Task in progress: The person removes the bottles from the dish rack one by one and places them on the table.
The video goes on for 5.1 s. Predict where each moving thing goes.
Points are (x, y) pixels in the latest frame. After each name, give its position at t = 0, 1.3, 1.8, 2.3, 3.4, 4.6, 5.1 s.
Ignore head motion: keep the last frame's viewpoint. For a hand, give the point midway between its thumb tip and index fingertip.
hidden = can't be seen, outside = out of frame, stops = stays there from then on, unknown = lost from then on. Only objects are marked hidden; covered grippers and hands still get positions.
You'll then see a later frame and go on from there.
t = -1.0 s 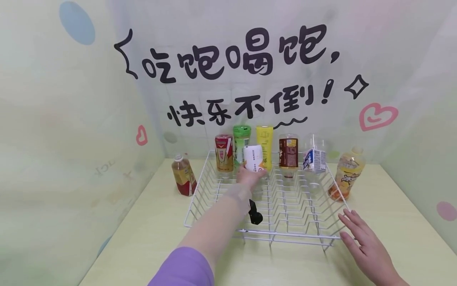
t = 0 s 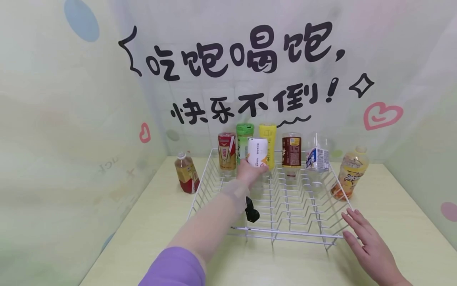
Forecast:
clear bottle with white and orange label: (257, 154) (258, 162) (260, 170) (262, 173) (264, 173) (301, 166) (316, 163)
left hand: (252, 164) (249, 164) (251, 171) (253, 173) (256, 175) (216, 178) (199, 199)
right hand: (335, 222) (288, 172) (264, 169) (261, 173) (262, 176) (297, 169) (312, 170)

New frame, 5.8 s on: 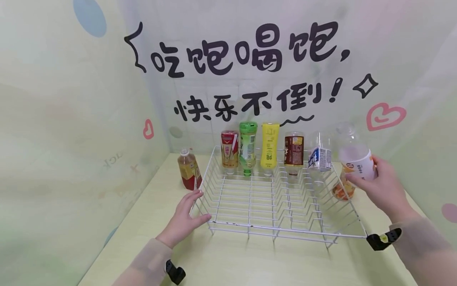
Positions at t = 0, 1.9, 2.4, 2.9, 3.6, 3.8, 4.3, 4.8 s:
clear bottle with white and orange label: (356, 159) hidden hidden (362, 193) (359, 188) stops

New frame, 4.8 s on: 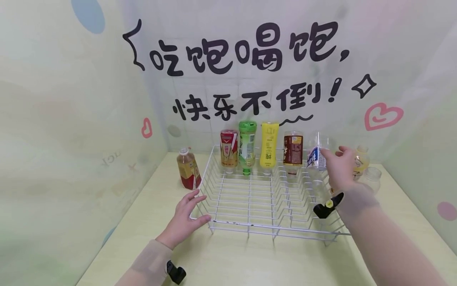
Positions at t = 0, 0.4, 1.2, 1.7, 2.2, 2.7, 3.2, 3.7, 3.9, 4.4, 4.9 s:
clear bottle with blue label: (318, 156) (318, 156) (320, 153) (320, 154) (320, 154) (321, 153) (322, 151) (319, 141) (314, 140) (308, 143) (291, 152)
right hand: (326, 146) (324, 151) (315, 155) (313, 157) (314, 157) (316, 156) (316, 151) (311, 141) (308, 139) (301, 143) (287, 155)

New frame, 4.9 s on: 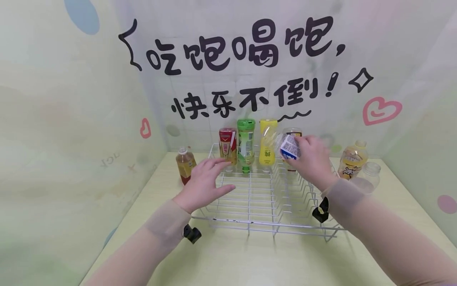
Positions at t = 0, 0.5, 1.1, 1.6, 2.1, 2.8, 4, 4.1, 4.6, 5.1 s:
clear bottle with blue label: (288, 146) (275, 159) (258, 156) (259, 155) (258, 156) (235, 143) (181, 149) (176, 151) (159, 167) (166, 180)
left hand: (227, 174) (251, 164) (250, 160) (249, 160) (244, 160) (222, 154) (167, 167) (163, 170) (150, 179) (159, 189)
right hand: (284, 149) (268, 160) (254, 160) (255, 160) (257, 161) (291, 167) (330, 206) stops

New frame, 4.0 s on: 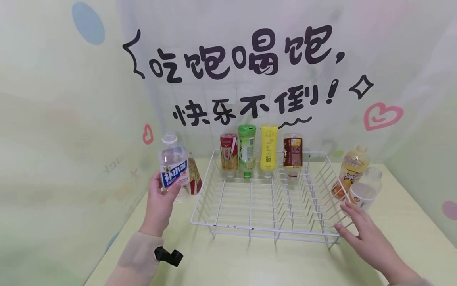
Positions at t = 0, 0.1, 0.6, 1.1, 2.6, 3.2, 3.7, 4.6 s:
clear bottle with blue label: (174, 168) (169, 169) (154, 182) (163, 192) (177, 192) (177, 188) stops
left hand: (168, 174) (164, 177) (151, 186) (160, 195) (170, 194) (157, 201) (144, 182) (211, 141)

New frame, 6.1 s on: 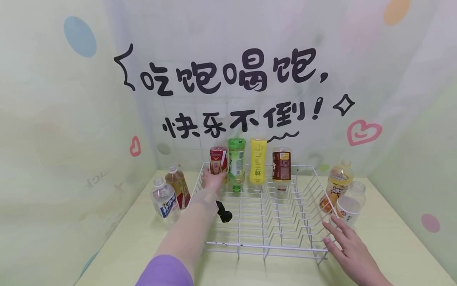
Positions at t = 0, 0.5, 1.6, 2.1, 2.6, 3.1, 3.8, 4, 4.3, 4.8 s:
bottle with red and gold label: (218, 164) (218, 164) (218, 165) (218, 164) (216, 161) (215, 157) (225, 146) (231, 146) (239, 153) (247, 166)
left hand: (211, 169) (210, 171) (215, 171) (214, 170) (213, 167) (213, 162) (220, 153) (223, 154) (226, 160) (233, 169)
right hand: (316, 231) (316, 231) (316, 231) (317, 231) (316, 231) (317, 230) (317, 229) (316, 230) (314, 228) (298, 195)

